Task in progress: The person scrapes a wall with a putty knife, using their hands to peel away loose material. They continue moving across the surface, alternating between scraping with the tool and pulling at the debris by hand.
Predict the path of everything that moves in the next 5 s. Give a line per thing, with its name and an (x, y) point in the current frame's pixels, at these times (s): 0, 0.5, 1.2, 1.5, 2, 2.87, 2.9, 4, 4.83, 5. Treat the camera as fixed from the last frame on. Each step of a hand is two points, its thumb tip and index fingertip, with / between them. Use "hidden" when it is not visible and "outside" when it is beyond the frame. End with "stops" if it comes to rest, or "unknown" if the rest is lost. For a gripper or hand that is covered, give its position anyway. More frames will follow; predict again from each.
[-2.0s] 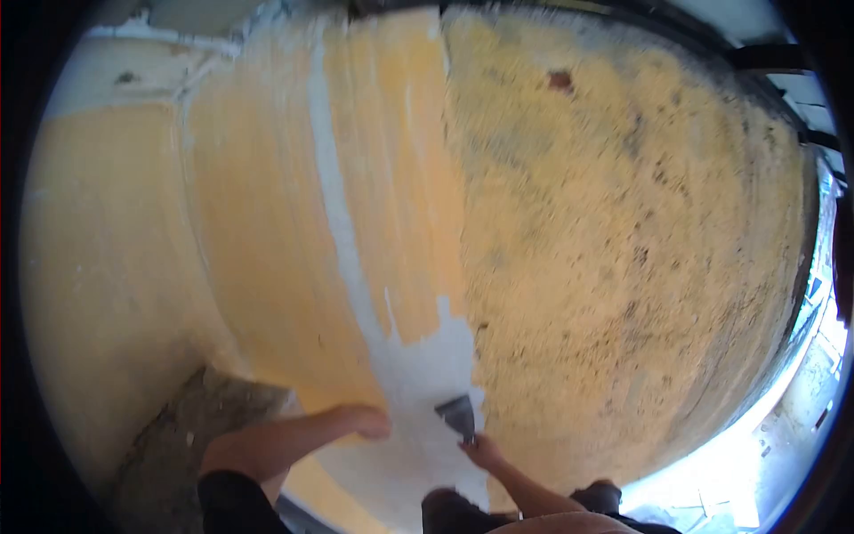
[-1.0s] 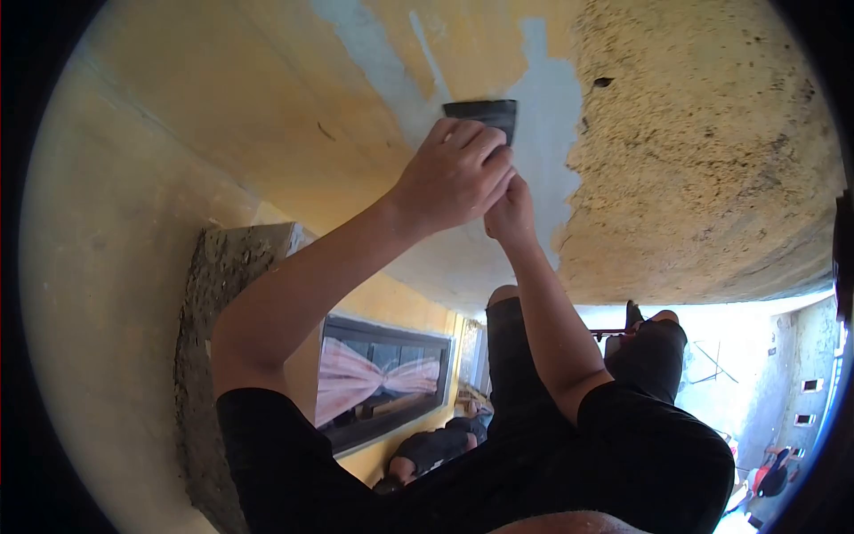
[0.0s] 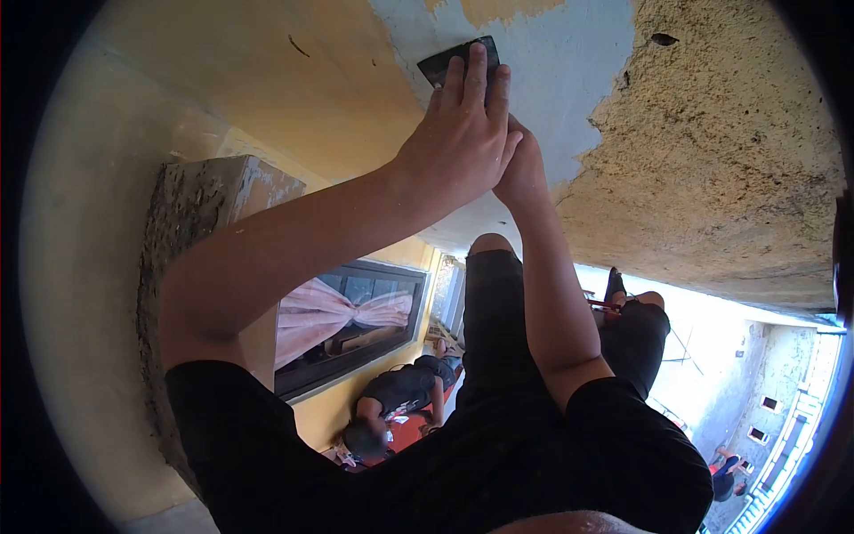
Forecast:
metal putty knife: (472, 83) (468, 76) (464, 71) (462, 80) (456, 62) (446, 27) (445, 24) (469, 72) (460, 49) (458, 38)
right hand: (473, 134)/(477, 115) (473, 125)/(471, 106) (470, 126)/(465, 104) (467, 134)/(466, 111) (459, 112)/(459, 99) (450, 84)/(448, 61) (449, 83)/(448, 54) (466, 138)/(468, 105) (461, 107)/(459, 85) (460, 99)/(459, 75)

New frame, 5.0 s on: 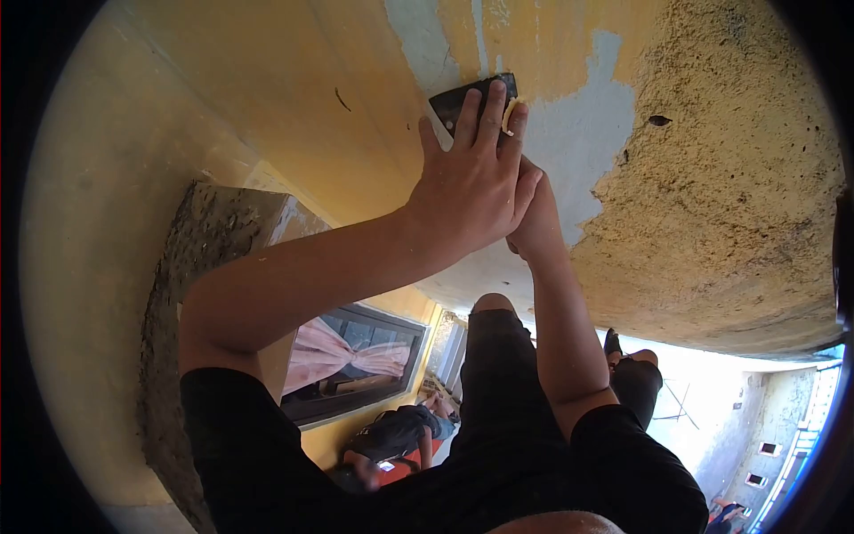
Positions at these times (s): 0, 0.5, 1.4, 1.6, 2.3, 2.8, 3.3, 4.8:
metal putty knife: (486, 117) (476, 86) (482, 145) (482, 143) (481, 144) (478, 125) (483, 147) (472, 86)
left hand: (529, 173)/(516, 109) (525, 143)/(513, 76) (523, 198)/(509, 138) (523, 195)/(508, 135) (522, 194)/(506, 135) (523, 178)/(505, 116) (523, 196)/(506, 136) (523, 142)/(501, 76)
right hand: (483, 172)/(483, 149) (485, 140)/(477, 129) (478, 203)/(481, 172) (477, 199)/(480, 171) (478, 197)/(481, 170) (480, 181)/(480, 154) (481, 196)/(484, 171) (480, 136)/(476, 129)

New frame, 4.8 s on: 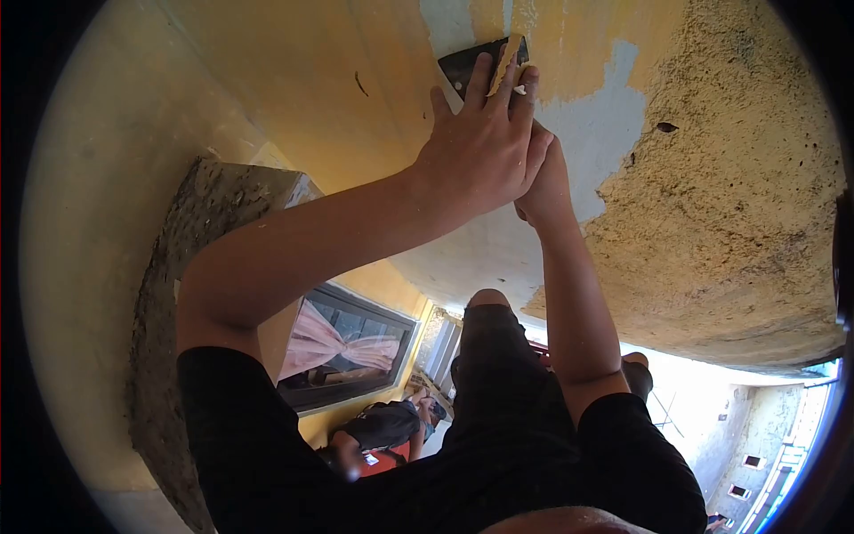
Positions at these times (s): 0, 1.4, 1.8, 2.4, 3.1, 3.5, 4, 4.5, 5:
metal putty knife: (495, 80) (613, 275) (566, 198) (508, 140) (505, 135) (504, 123) (501, 137) stops
left hand: (541, 137)/(524, 73) (501, 229)/(490, 208) (534, 183)/(521, 167) (536, 192)/(538, 132) (534, 187)/(531, 127) (535, 179)/(531, 116) (533, 189)/(527, 126) stops
right hand: (498, 128)/(494, 122) (605, 301)/(623, 291) (566, 230)/(562, 233) (485, 191)/(501, 164) (486, 188)/(499, 157) (487, 181)/(497, 156) (484, 194)/(495, 168) (491, 185)/(497, 167) (492, 195)/(502, 169)

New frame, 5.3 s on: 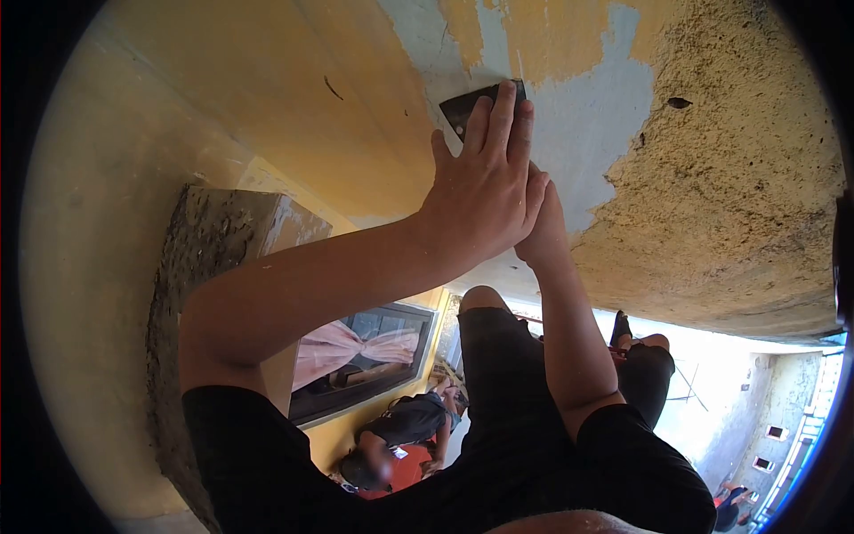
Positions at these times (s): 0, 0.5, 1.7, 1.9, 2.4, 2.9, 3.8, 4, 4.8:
metal putty knife: (494, 124) (492, 117) (498, 124) (506, 136) (503, 125) (500, 112) (492, 122) (490, 115) (481, 66)
left hand: (536, 179)/(521, 108) (536, 172)/(520, 101) (546, 184)/(529, 109) (548, 195)/(534, 126) (548, 186)/(534, 115) (549, 174)/(531, 102) (541, 180)/(518, 112) (540, 173)/(518, 105) (538, 131)/(515, 58)
right hand: (492, 189)/(496, 153) (491, 186)/(495, 154) (495, 190)/(499, 155) (496, 202)/(503, 170) (494, 191)/(499, 163) (495, 178)/(496, 152) (483, 187)/(489, 152) (483, 182)/(488, 148) (482, 136)/(482, 108)

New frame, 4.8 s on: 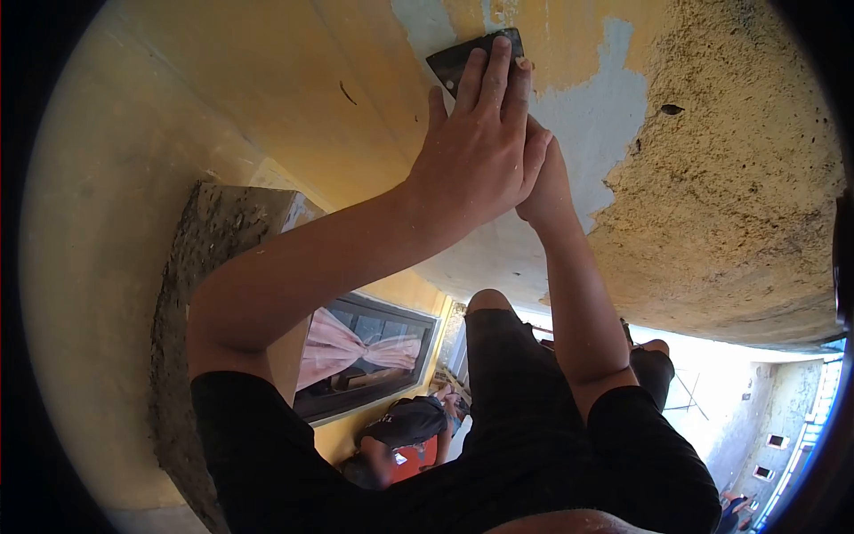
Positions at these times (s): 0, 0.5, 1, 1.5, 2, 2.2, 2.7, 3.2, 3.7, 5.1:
metal putty knife: (487, 76) (499, 133) (497, 134) (494, 112) (487, 78) (489, 87) (492, 88) (486, 64) (495, 98) (589, 197)
left hand: (539, 136)/(518, 69) (541, 189)/(524, 126) (537, 186)/(521, 123) (538, 168)/(518, 103) (539, 139)/(517, 68) (541, 148)/(518, 76) (539, 147)/(518, 76) (541, 130)/(517, 56) (543, 161)/(522, 91) (491, 212)/(481, 198)
right hand: (487, 141)/(488, 116) (490, 194)/(497, 161) (490, 186)/(499, 160) (490, 168)/(494, 140) (486, 139)/(492, 112) (486, 152)/(492, 118) (489, 149)/(491, 121) (488, 133)/(489, 101) (490, 165)/(495, 134) (593, 219)/(598, 232)

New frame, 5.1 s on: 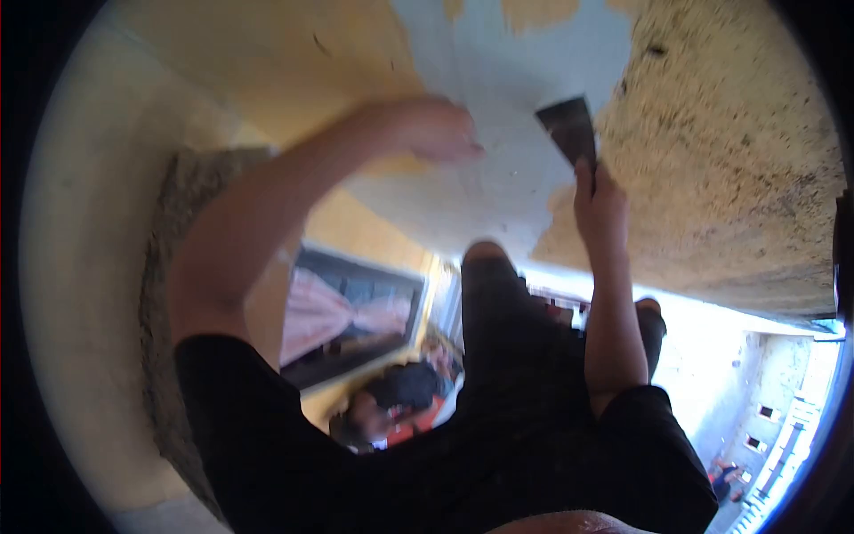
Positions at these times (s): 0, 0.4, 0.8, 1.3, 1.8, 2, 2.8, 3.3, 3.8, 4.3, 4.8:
metal putty knife: (575, 142) (581, 154) (542, 181) (507, 206) (489, 47) (509, 93) (485, 73) (485, 69) (481, 52) (493, 82) (492, 73)
left hand: (473, 155)/(462, 143) (452, 153)/(444, 132) unknown

